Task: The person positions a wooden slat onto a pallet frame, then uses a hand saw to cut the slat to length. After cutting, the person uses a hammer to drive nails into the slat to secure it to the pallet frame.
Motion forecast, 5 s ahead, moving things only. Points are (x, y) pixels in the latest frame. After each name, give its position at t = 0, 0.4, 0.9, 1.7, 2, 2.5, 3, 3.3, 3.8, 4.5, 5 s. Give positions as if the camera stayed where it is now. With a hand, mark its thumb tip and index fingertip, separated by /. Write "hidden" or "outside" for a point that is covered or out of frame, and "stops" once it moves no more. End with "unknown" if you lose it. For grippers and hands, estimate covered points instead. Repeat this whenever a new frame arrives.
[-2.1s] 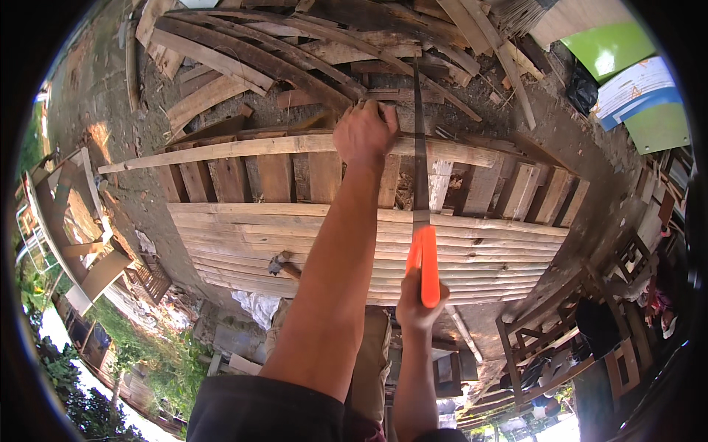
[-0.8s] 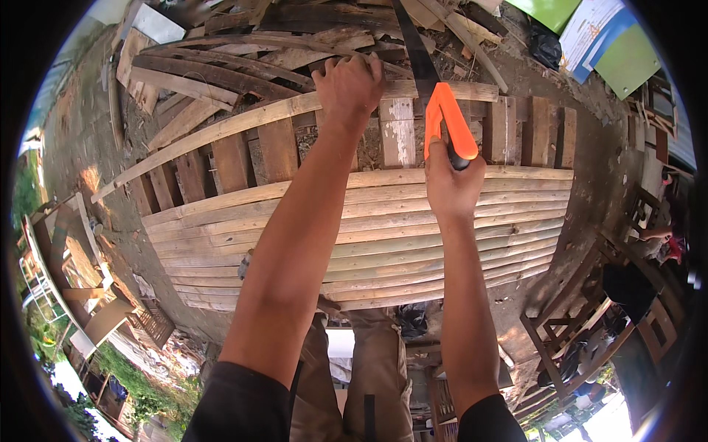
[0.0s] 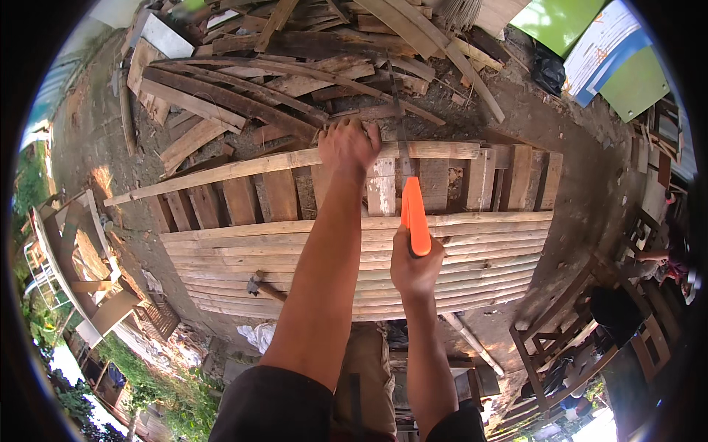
hand saw with orange handle: (407, 164) (405, 148) (412, 146) (414, 147) (412, 149) (406, 154) (409, 164) (415, 256) (417, 214) (414, 237) (418, 263)
left hand: (371, 125)/(360, 129) (371, 127)/(359, 132) (372, 121)/(353, 117) (354, 122)/(345, 124) (356, 117)/(342, 114) (359, 108)/(360, 123) (362, 115)/(358, 125) stops
right hand: (403, 244)/(402, 255) (402, 223)/(403, 236) (415, 199)/(414, 216) (416, 196)/(417, 211) (406, 204)/(408, 215) (400, 208)/(402, 221) (406, 240)/(407, 251) (413, 320)/(410, 322) (415, 283)/(413, 293) (406, 294)/(405, 300) (415, 326)/(410, 330)

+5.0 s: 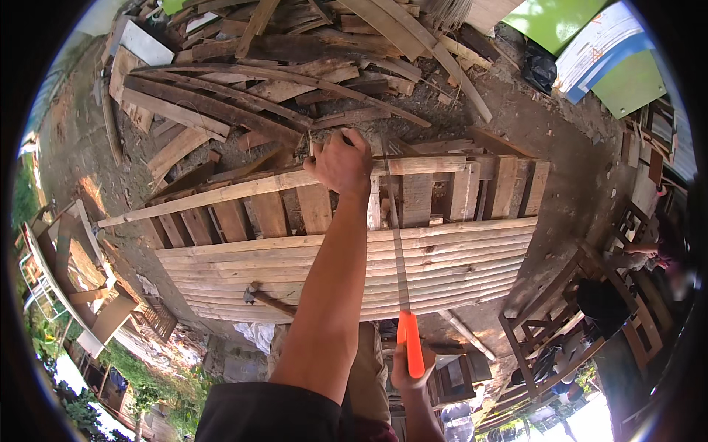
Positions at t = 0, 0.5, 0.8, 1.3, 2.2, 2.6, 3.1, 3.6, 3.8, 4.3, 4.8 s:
hand saw with orange handle: (402, 276) (390, 197) (395, 259) (394, 209) (398, 199) (401, 204) (393, 240) (410, 258) (423, 267) (444, 284) (425, 285)
long pale bamboo slat: (274, 182) (279, 176) (277, 176) (281, 174) (271, 158) (268, 153) (271, 184) (296, 190) (299, 203) (310, 212) (287, 221)
left hand: (347, 131)/(343, 140) (349, 126)/(345, 133) (347, 124)/(343, 133) (350, 124)/(345, 132) (359, 119)/(355, 127) (382, 164)/(363, 137) (373, 201)/(361, 176) (390, 213)/(381, 182) (393, 227)/(379, 196) (418, 245)/(402, 213) (383, 226)/(377, 208)
right hand: (399, 334)/(395, 337) (379, 242)/(377, 245) (388, 311)/(386, 315) (389, 262)/(388, 266) (388, 263)/(386, 274) (393, 252)/(393, 270) (379, 284)/(377, 294) (383, 305)/(385, 307) (394, 314)/(395, 317) (411, 344)/(410, 345) (409, 341)/(408, 344)

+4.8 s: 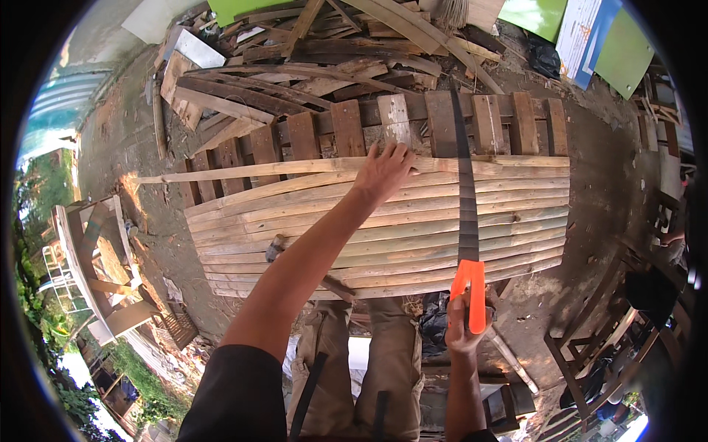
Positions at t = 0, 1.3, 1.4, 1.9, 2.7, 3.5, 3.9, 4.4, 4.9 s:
hand saw with orange handle: (468, 227) (468, 257) (464, 251) (461, 230) (470, 186) (460, 194) (455, 231) (427, 267) (450, 236)
long pale bamboo slat: (321, 166) (318, 175) (313, 173) (312, 174) (313, 173) (315, 173) (308, 184) (299, 182) (270, 143)
left hand: (417, 171)/(408, 153) (402, 151)/(394, 134) (394, 124)/(377, 106) (395, 121)/(371, 104) (397, 124)/(373, 106) (401, 123)/(374, 105) (424, 185)/(407, 162) (405, 150)/(377, 173) (359, 108)/(344, 92)
right hand: (456, 302)/(455, 308) (496, 363)/(476, 342) (502, 359)/(477, 341) (488, 322)/(480, 327) (510, 226)/(498, 243) (461, 238)/(465, 260) (467, 284)/(471, 298) (413, 339)/(423, 335) (433, 314)/(438, 314)

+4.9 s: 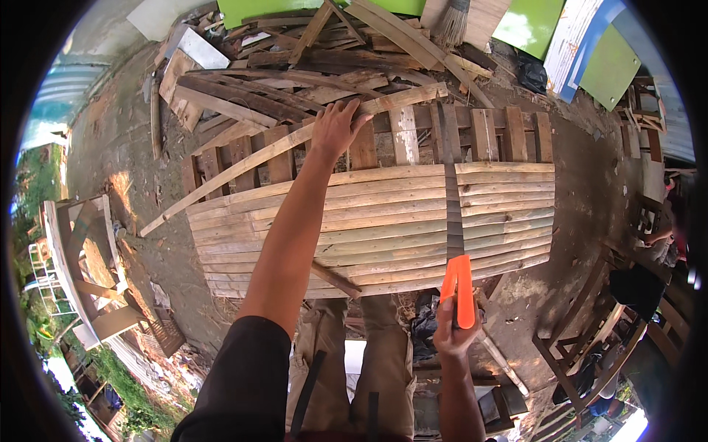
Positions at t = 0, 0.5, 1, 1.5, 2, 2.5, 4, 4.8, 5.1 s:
hand saw with orange handle: (455, 230) (414, 189) (408, 148) (371, 104) (379, 105) (384, 111) (389, 118) (406, 167) (390, 123)
left hand: (369, 116)/(354, 101) (354, 99)/(350, 112) (353, 106)/(347, 112) (354, 111)/(348, 118) (354, 107)/(350, 117) (356, 105)/(351, 117) (357, 109)/(352, 117) (355, 105)/(349, 116) (354, 111)/(349, 118)
right hand: (443, 300)/(446, 301) (411, 246)/(421, 251) (415, 200)/(425, 214) (380, 150)/(381, 151) (386, 140)/(393, 151) (397, 160)/(398, 164) (400, 171)/(402, 177) (422, 227)/(421, 229) (411, 174)/(411, 185)

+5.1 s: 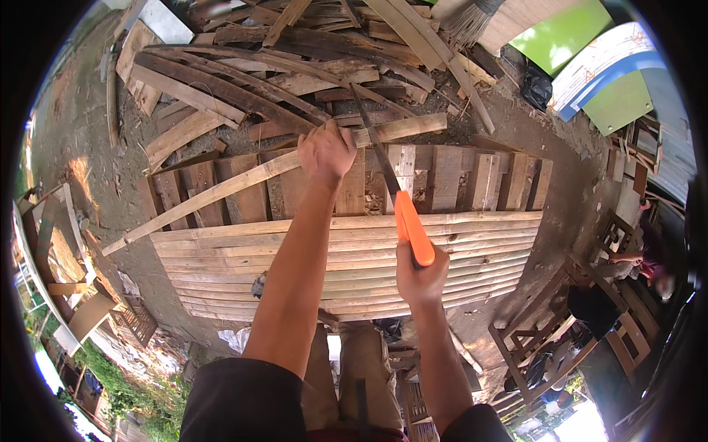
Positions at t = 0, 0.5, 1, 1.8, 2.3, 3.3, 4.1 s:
hand saw with orange handle: (393, 182) (401, 204) (406, 181) (395, 174) (436, 214) (425, 202) (425, 202)
long pale bamboo slat: (265, 171) (263, 169) (259, 166) (237, 174) (227, 191) outside outside
left hand: (344, 131)/(336, 136) (344, 126)/(335, 132) (344, 118)/(333, 121) (344, 114)/(331, 118) (340, 153)/(330, 135) outside outside
right hand: (406, 247)/(404, 256) (404, 261)/(403, 264) (419, 244)/(417, 252) (409, 238)/(408, 244) (397, 276)/(415, 266) outside outside

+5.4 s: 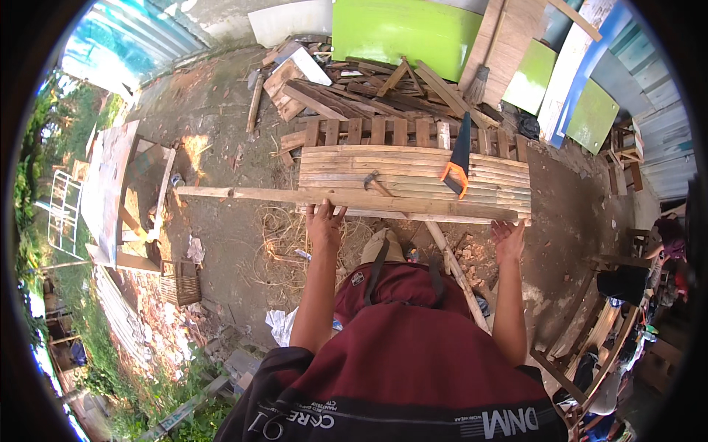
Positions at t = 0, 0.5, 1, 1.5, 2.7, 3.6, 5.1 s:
hand saw with orange handle: (459, 164) (459, 164) (459, 164) (460, 164) (446, 272) (345, 253) (377, 215)
long pale bamboo slat: (348, 200) (363, 182) (338, 116) (414, 144) (419, 254) (365, 272) (417, 148)
left hand: (324, 200)/(315, 196) (325, 179)/(318, 177) (324, 96)/(319, 93) (396, 151)/(389, 152) (394, 253)/(391, 245) (338, 278)/(331, 272) (400, 153)/(406, 143)
right hand: (522, 219)/(506, 219) (447, 214)/(458, 211) (462, 210)/(476, 202) (444, 196)/(451, 185) (413, 264)/(425, 264) (359, 271)/(359, 268) (472, 165)/(474, 164)

